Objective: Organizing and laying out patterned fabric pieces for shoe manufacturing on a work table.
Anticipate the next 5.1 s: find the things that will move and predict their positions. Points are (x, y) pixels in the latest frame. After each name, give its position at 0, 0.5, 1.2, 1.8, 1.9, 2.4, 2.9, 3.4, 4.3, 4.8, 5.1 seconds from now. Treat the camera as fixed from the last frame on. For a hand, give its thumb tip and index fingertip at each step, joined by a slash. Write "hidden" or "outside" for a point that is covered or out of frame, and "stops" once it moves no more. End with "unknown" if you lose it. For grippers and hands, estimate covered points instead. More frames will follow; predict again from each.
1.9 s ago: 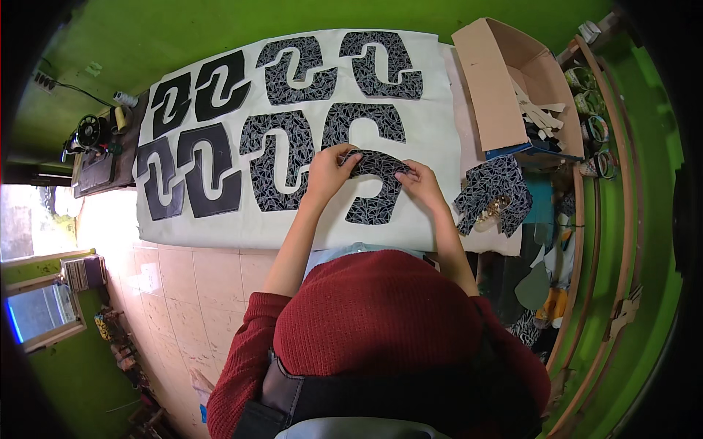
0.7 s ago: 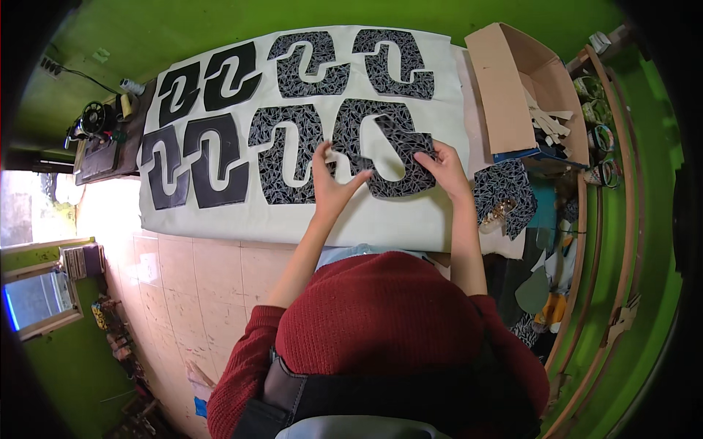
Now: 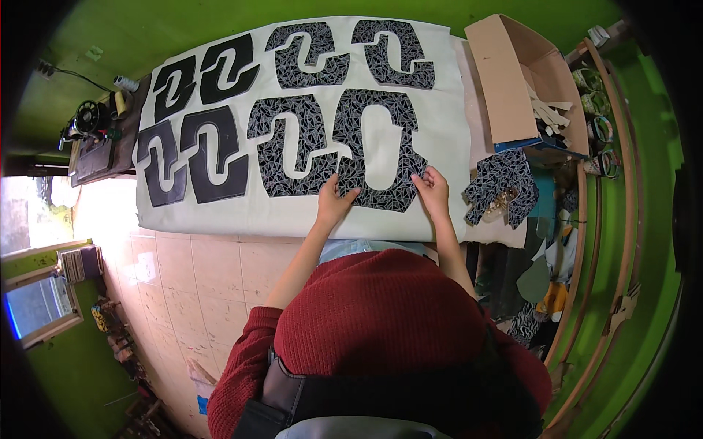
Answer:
black-and-white patterned U-shaped fabric piece: (398, 198) (390, 186) (389, 186) (420, 177) (425, 168) (425, 159) (423, 160) (423, 160) (424, 172) (411, 198) (399, 204)
left hand: (359, 190)/(351, 180) (351, 186)/(328, 162) (350, 186)/(324, 154) (381, 170)/(361, 139) (386, 160)/(371, 129) (382, 162)/(376, 125) (393, 168)/(389, 139) (395, 172)/(391, 143) (378, 190)/(382, 170) (366, 186)/(359, 171) (355, 202)/(335, 175)
right hand: (412, 176)/(416, 172) (398, 162)/(406, 155) (401, 159)/(409, 153) (438, 153)/(443, 149) (444, 145)/(450, 140) (439, 134)/(445, 129) (438, 135)/(443, 132) (437, 135)/(443, 132) (433, 156)/(446, 150) (420, 171)/(420, 155) (405, 186)/(410, 182)

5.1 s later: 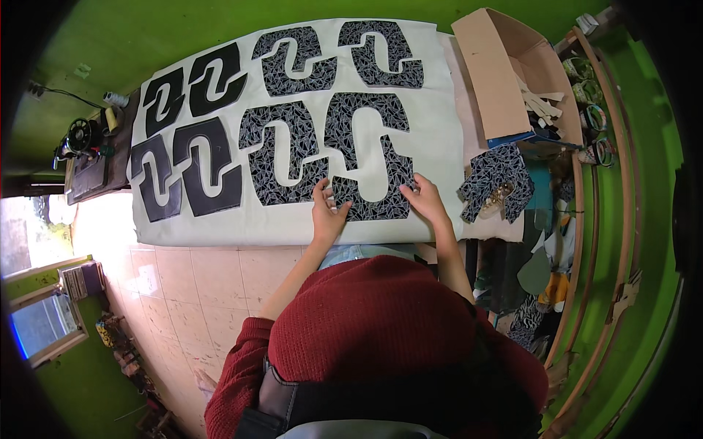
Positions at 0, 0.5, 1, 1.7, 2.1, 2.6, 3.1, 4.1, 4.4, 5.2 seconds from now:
black-and-white patterned U-shaped fabric piece: (394, 205) (396, 204) (396, 204) (396, 204) (401, 189) (403, 182) (398, 180) (395, 179) stops
black-and-white patterned U-shaped fabric piece: (344, 105) (345, 104) (367, 105) stops
left hand: (351, 206)/(329, 180) (347, 174)/(340, 161) (364, 145)/(356, 119) (346, 215)/(330, 196) (361, 205)/(340, 181) (355, 195)/(363, 184) (348, 197)/(355, 186) (378, 196)/(358, 167) (377, 195)/(359, 166) (375, 204)/(366, 173)
right hand: (400, 187)/(405, 183) (395, 119)/(408, 115) (417, 123)/(428, 119) (398, 174)/(406, 159) (405, 154)/(412, 147) (408, 148)/(412, 141) (404, 145)/(406, 137) (383, 151)/(388, 127) (381, 149)/(386, 124) (391, 163)/(400, 145)

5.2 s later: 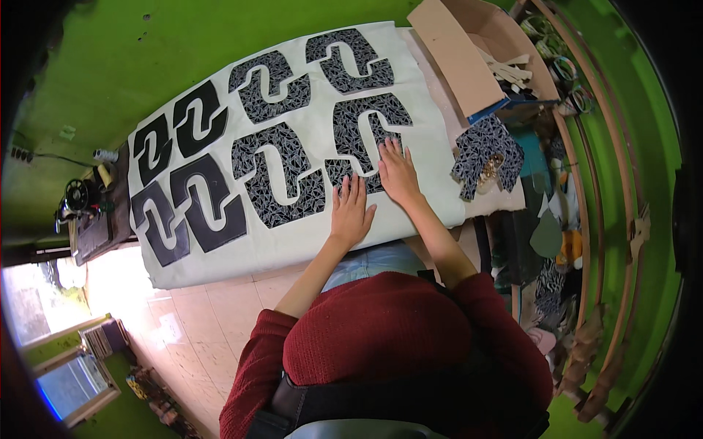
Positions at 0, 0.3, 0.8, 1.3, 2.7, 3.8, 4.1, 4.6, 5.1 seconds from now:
large white sheet: (304, 150) (304, 150) (304, 150) (304, 150) (249, 193) (249, 185) (255, 177) (256, 176) (259, 188)
left hand: (374, 205)/(358, 178) (376, 217)/(365, 189) (359, 232)/(357, 205) (332, 247)/(325, 230) (196, 233)/(194, 230) (195, 237)/(196, 235) (185, 271)/(173, 277) (216, 271)/(228, 271) (226, 286)/(232, 276)
right hand: (380, 163)/(384, 143) (384, 199)/(390, 178) (400, 201)/(401, 185) (396, 227)/(394, 207) (398, 171)/(401, 168) (403, 176)/(402, 169) (420, 204)/(423, 191) (402, 245)/(396, 214) (413, 270)/(397, 259)

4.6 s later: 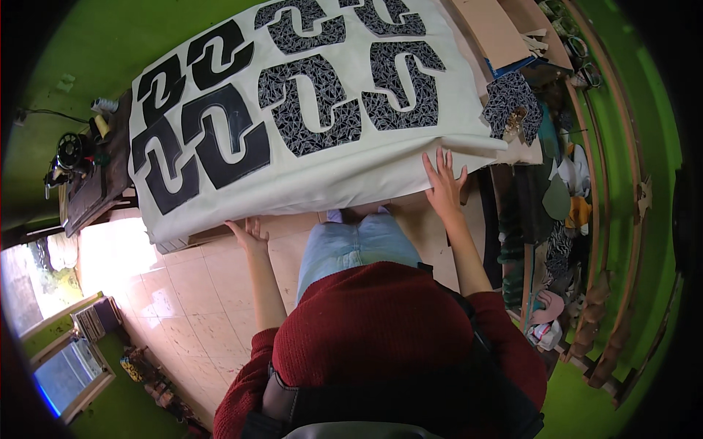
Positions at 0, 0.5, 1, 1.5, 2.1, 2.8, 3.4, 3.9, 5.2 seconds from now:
large white sheet: (277, 113) (278, 118) (291, 129) (279, 111) (291, 109) stops
stack of patterned fabric pieces: (512, 98) (512, 98) (512, 98) (512, 98) (510, 96) (512, 87) (504, 98) (495, 94) (507, 94)
left hand: (224, 220)/(234, 224) (235, 237)/(239, 229) (239, 258)/(225, 269) (272, 237)/(251, 237) (399, 189)/(401, 159) (401, 203)/(399, 158) unknown
right hand: (428, 189)/(425, 154) (445, 210)/(430, 196) (430, 220)/(421, 209) (437, 208)/(434, 196) (489, 120)/(497, 107) (507, 105)/(511, 97) (498, 123)/(502, 117) (506, 109)/(519, 94) (512, 118)/(522, 95)

